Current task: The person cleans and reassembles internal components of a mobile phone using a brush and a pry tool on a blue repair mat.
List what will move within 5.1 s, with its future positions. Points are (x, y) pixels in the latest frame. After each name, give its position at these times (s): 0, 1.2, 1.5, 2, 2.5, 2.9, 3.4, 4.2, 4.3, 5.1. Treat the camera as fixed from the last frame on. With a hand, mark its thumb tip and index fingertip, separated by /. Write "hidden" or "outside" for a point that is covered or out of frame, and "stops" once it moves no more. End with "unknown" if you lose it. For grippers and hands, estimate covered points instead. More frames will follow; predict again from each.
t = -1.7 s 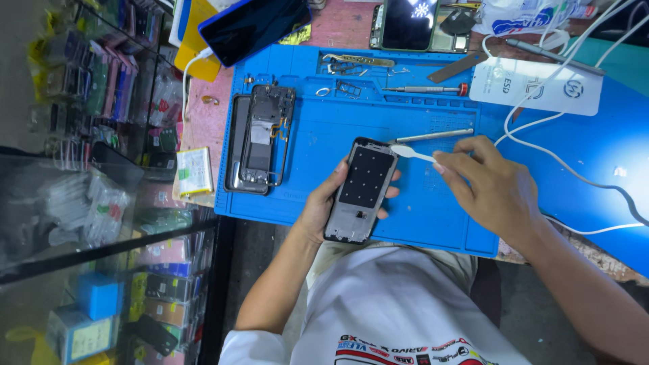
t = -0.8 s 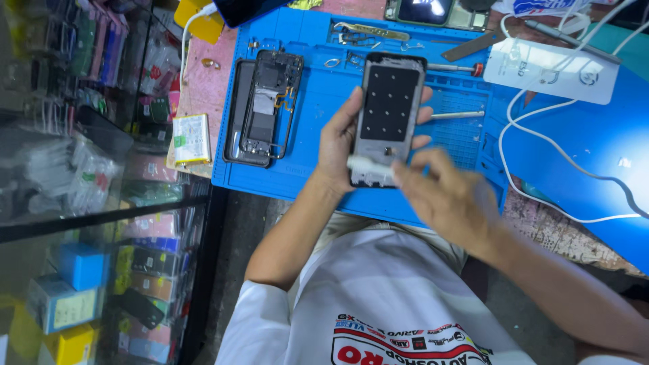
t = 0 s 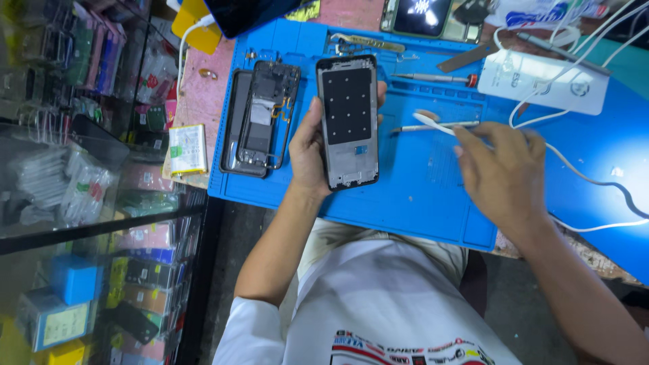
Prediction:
phone midframe with orange flex cable: (349, 122) (436, 25) (435, 7) (428, 13) (441, 16) (445, 17) (374, 121) (360, 157) (360, 159) (351, 167)
white and red toothbrush: (467, 138) (451, 138) (451, 138) (451, 138) (451, 138) (451, 138) (451, 138) (451, 138) (451, 138) (460, 138)
left hand: (313, 98)/(365, 82) (478, 330)/(498, 308) (404, 61)/(375, 21) (406, 65)/(410, 62) (429, 86)/(430, 73) (427, 92)/(429, 75) (372, 134)/(357, 101) (364, 192)/(338, 134) (363, 191)/(335, 137) (355, 196)/(331, 136)
right hand: (458, 150)/(458, 130) (442, 87)/(433, 74) (432, 90)/(419, 77) (451, 71)/(483, 22) (434, 77)/(440, 59) (435, 80)/(442, 71) (404, 153)/(407, 140) (485, 66)/(482, 57) (497, 49)/(497, 46) (439, 147)/(438, 130)

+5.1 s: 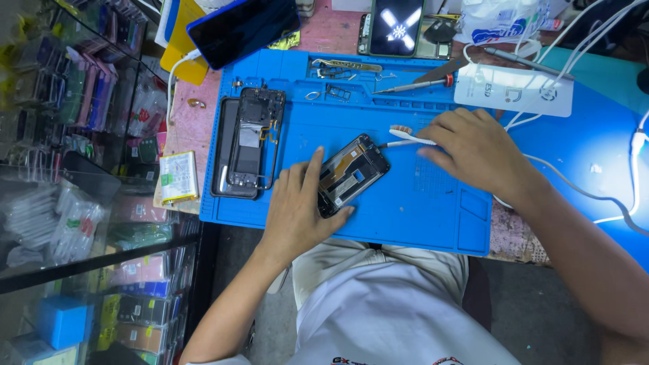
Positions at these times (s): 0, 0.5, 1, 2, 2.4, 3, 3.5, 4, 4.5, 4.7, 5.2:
white and red toothbrush: (444, 146) (444, 105) stops
silver pen-shaped pry tool: (410, 142) (399, 148) (429, 160) (381, 203) (380, 201) (376, 202) (383, 202) (386, 198) (385, 200) (387, 199) (386, 192)
left hand: (348, 208)/(321, 151) (349, 192)/(324, 165) (348, 184)/(323, 162) (353, 186)/(333, 158) (353, 186)/(334, 160) stops
right hand: (427, 156)/(425, 140) (419, 145)/(424, 138) (464, 180)/(456, 164) (380, 203)/(384, 198) (379, 204)/(382, 200) (375, 205)/(380, 203) (380, 202)/(384, 202) (382, 199)/(385, 203) (382, 198)/(385, 202) (381, 199)/(385, 202) (384, 200)/(386, 193)

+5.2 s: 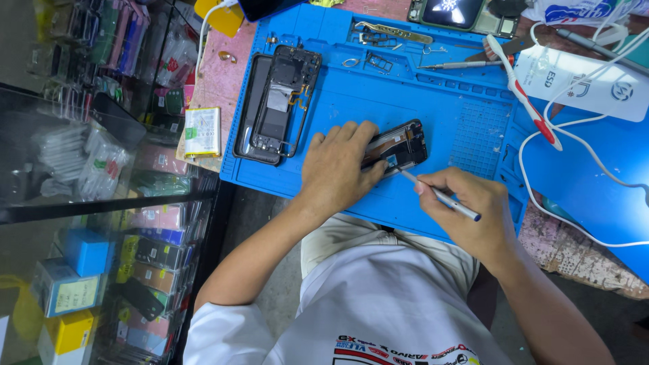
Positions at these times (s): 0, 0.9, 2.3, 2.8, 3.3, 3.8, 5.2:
phone midframe with orange flex cable: (379, 154) (384, 152) (383, 148) (384, 149) (383, 155) (433, 100) (427, 155)
silver pen-shaped pry tool: (438, 194) (438, 185) (439, 183) (430, 189) (490, 184) (496, 160) (447, 197)
left hand: (380, 167)/(372, 138) (383, 167)/(375, 137) (383, 165)/(373, 136) (384, 163)/(376, 137) (387, 168)/(378, 131) (393, 160)/(333, 85) (392, 160)/(398, 132)
right hand: (419, 188)/(422, 180) (418, 185)/(421, 179) (419, 173)/(421, 172) (412, 181)/(418, 179) (459, 171)/(466, 156) (475, 135)/(457, 138) (424, 182)/(435, 180)

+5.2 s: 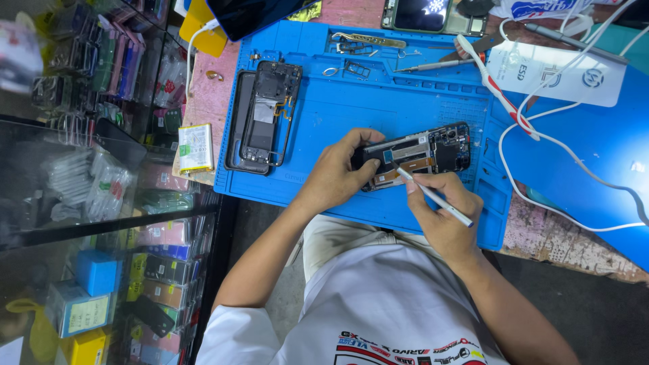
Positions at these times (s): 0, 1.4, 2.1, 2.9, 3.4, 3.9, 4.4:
phone midframe with orange flex cable: (411, 157) (419, 156) (420, 155) (421, 151) (423, 152) (403, 145) (402, 125)
silver pen-shaped pry tool: (433, 196) (435, 183) (432, 186) (430, 190) (420, 197) (489, 157) (445, 153)
left hand: (377, 165)/(381, 137) (381, 165)/(387, 137) (378, 165)/(386, 137) (379, 163)/(387, 136) (379, 163)/(389, 139) (372, 155)/(374, 133) (357, 137)/(361, 112)
right hand: (410, 183)/(420, 180) (412, 175)/(419, 168) (410, 184)/(417, 181) (406, 182)/(414, 179) (404, 184)/(411, 185) (464, 155)/(478, 132) (479, 117)/(476, 82)

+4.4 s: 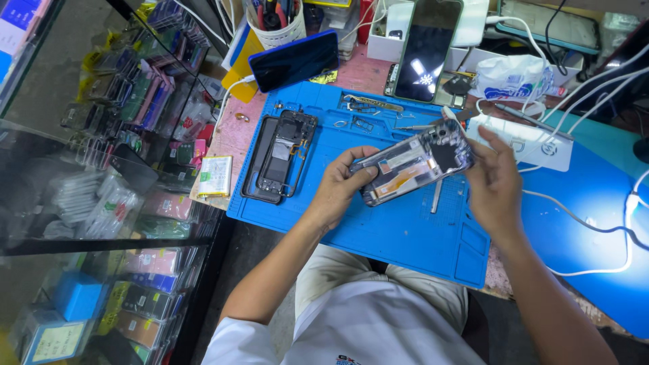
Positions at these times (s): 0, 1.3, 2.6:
phone midframe with orange flex cable: (412, 163) (446, 152) (460, 159)
left hand: (375, 169)/(379, 152) (322, 142)/(308, 118) (406, 168)/(409, 161)
right hand: (474, 161)/(471, 135) (499, 142)/(478, 132) (518, 142)/(490, 134)

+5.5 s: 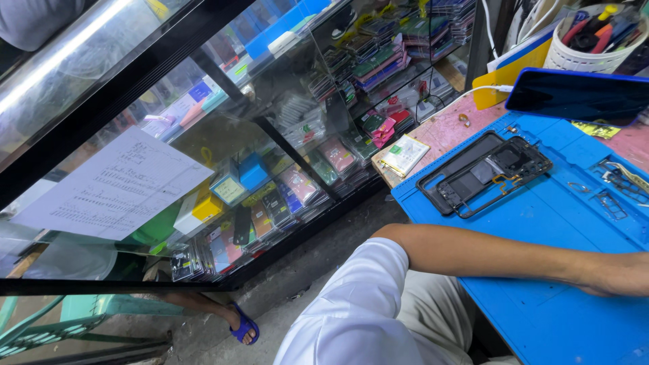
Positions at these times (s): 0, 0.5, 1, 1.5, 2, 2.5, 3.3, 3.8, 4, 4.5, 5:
white and red toothbrush: outside outside outside outside outside outside outside outside outside outside (642, 330)

